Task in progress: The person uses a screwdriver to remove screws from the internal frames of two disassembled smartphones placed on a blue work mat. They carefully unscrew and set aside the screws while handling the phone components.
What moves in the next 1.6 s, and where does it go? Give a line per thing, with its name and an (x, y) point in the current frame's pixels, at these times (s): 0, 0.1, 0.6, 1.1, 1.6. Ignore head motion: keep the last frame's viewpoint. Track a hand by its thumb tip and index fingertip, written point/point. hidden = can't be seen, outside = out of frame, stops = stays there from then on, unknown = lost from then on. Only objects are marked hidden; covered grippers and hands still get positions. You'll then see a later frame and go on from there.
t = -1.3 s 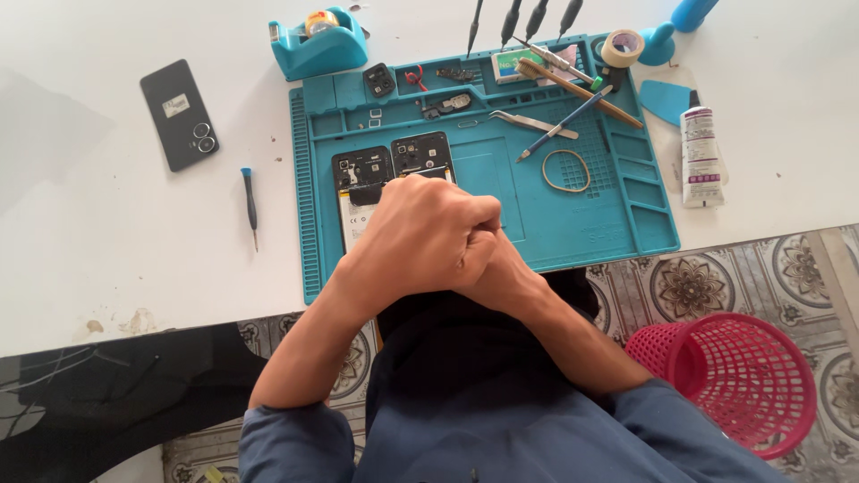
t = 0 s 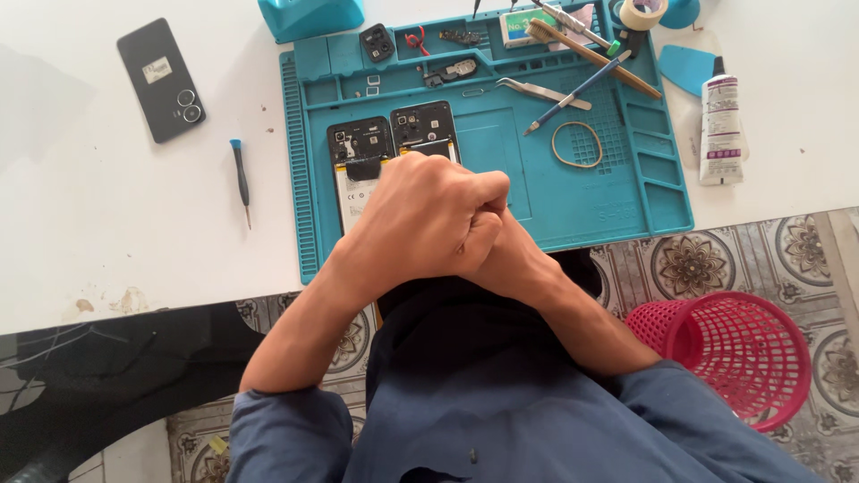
left hand: (483, 218)/(481, 213) (487, 225)/(487, 214) (472, 221)/(470, 216) (491, 217)/(490, 213) (504, 214)/(501, 211)

